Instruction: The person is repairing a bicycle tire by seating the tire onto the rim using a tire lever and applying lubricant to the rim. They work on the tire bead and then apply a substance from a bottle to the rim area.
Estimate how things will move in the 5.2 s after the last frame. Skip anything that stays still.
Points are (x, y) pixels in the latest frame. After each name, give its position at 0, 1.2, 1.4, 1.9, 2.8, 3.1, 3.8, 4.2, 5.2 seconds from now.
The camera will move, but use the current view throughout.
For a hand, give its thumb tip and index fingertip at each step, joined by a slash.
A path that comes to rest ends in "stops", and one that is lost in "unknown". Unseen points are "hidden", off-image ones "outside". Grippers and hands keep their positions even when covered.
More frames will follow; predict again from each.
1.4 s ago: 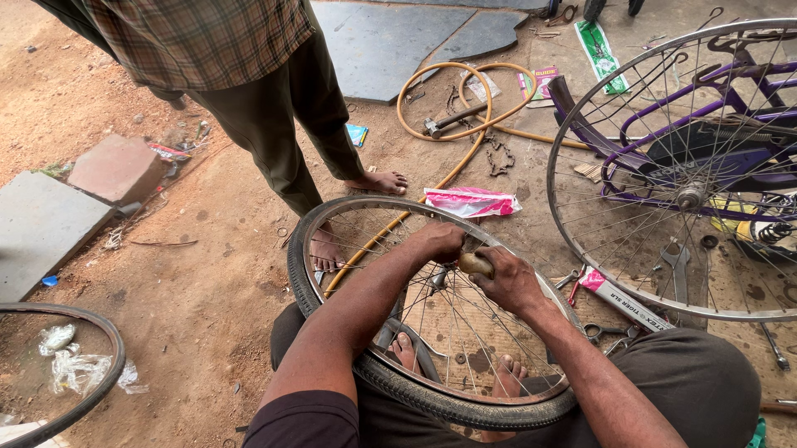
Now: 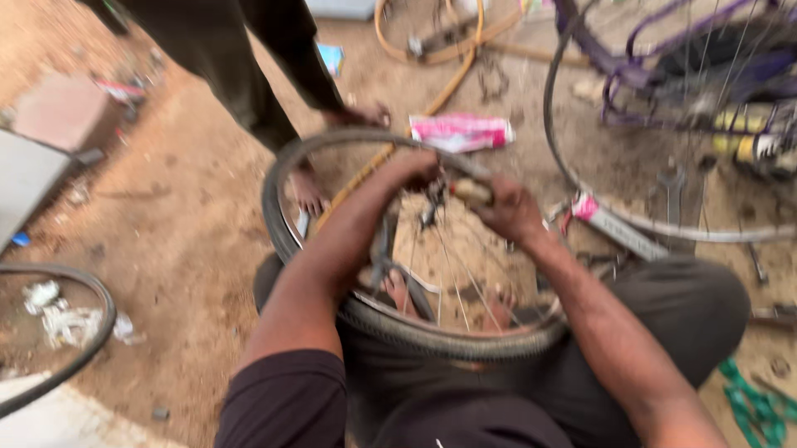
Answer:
left hand: (441, 176)/(438, 184) (426, 182)/(425, 186) (426, 182)/(424, 185) (443, 182)/(446, 185) (453, 185)/(433, 185) (446, 195)/(437, 194) stops

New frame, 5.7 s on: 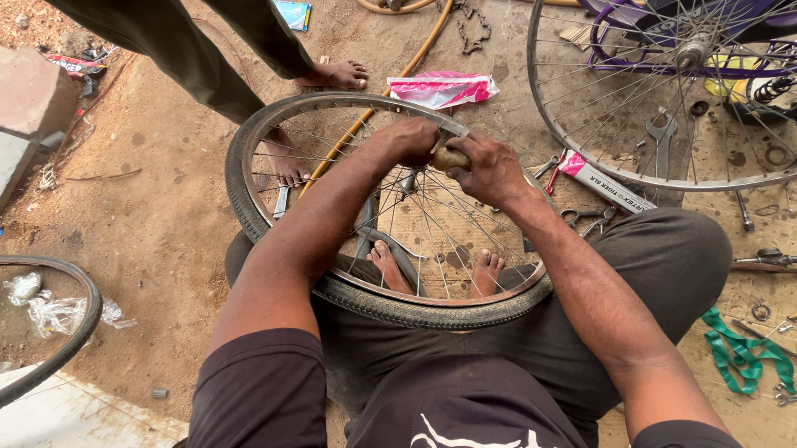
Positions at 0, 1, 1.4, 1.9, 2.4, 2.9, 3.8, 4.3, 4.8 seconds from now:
bicycle wheel with black tire: (394, 210) (393, 209) (399, 207) (403, 204) (411, 124) (405, 51) outside outside outside
small oil bottle with red cap: (451, 158) (449, 159) (452, 148) (483, 97) (743, 12) (627, 1) outside outside (457, 6)
left hand: (427, 153)/(421, 156) (426, 149)/(427, 148) (420, 98)/(416, 91) (382, 253)/(365, 246) (347, 70)/(340, 109) outside outside outside outside
right hand: (450, 173)/(451, 146) (448, 174)/(448, 146) (453, 162)/(455, 136) (481, 103)/(485, 82) (791, 14)/outside (638, 18)/outside (526, 23)/outside (465, 22)/outside (450, 35)/outside

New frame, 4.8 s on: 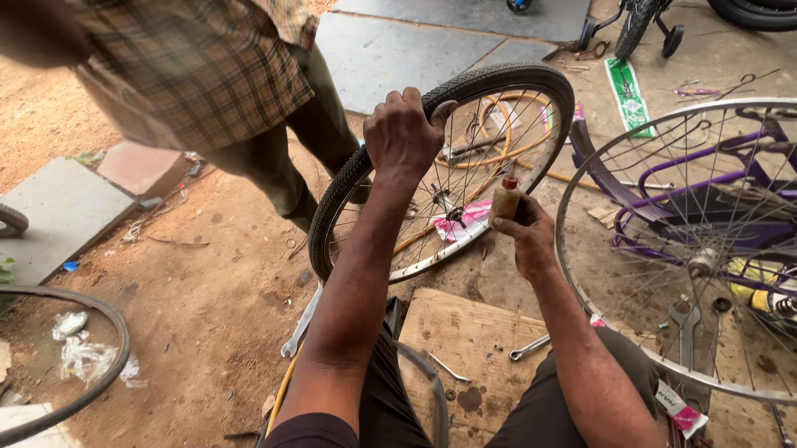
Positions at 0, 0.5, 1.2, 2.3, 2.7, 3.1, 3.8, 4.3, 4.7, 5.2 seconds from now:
bicycle wheel with black tire: (441, 178) (429, 199) (412, 188) (408, 188) (401, 204) (387, 221) (392, 223) (389, 218) (387, 213) (383, 214)
small oil bottle with red cap: (504, 203) (504, 221) (497, 217) (494, 210) (463, 203) (458, 206) (475, 209) (471, 209) (468, 210) (464, 214)
left hand: (456, 104)/(413, 116) (430, 136)/(390, 150) (388, 139)/(350, 148) (384, 139)/(350, 150) (366, 159)/(341, 164) (355, 175)/(324, 167) (383, 159)/(351, 160) (372, 150)/(342, 148) (373, 148)/(343, 145) (368, 151)/(336, 145)
right hand: (496, 223)/(507, 195) (493, 244)/(506, 212) (488, 236)/(504, 196) (488, 226)/(500, 191) (461, 215)/(467, 185) (454, 220)/(462, 187) (469, 225)/(477, 193) (461, 226)/(471, 198) (459, 227)/(468, 201) (455, 230)/(463, 204)

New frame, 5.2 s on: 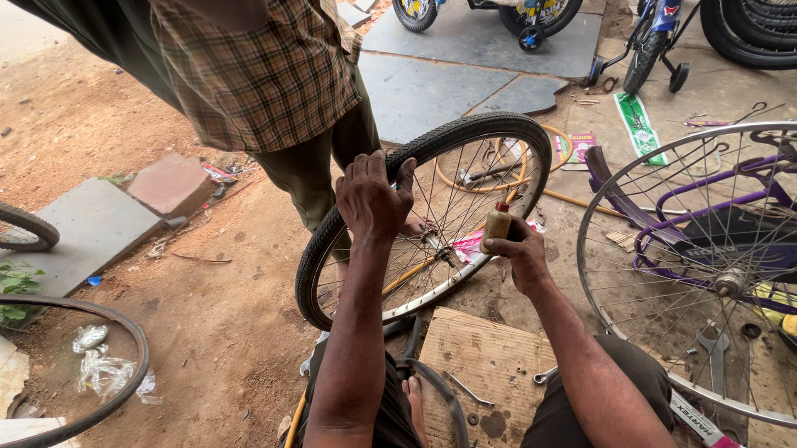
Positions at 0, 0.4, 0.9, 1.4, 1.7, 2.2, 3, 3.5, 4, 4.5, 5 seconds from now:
right hand: (487, 244)/(494, 220) (486, 244)/(494, 221) (483, 244)/(491, 221) (484, 245)/(492, 222) (474, 257)/(479, 226) (478, 255)/(482, 222) stops

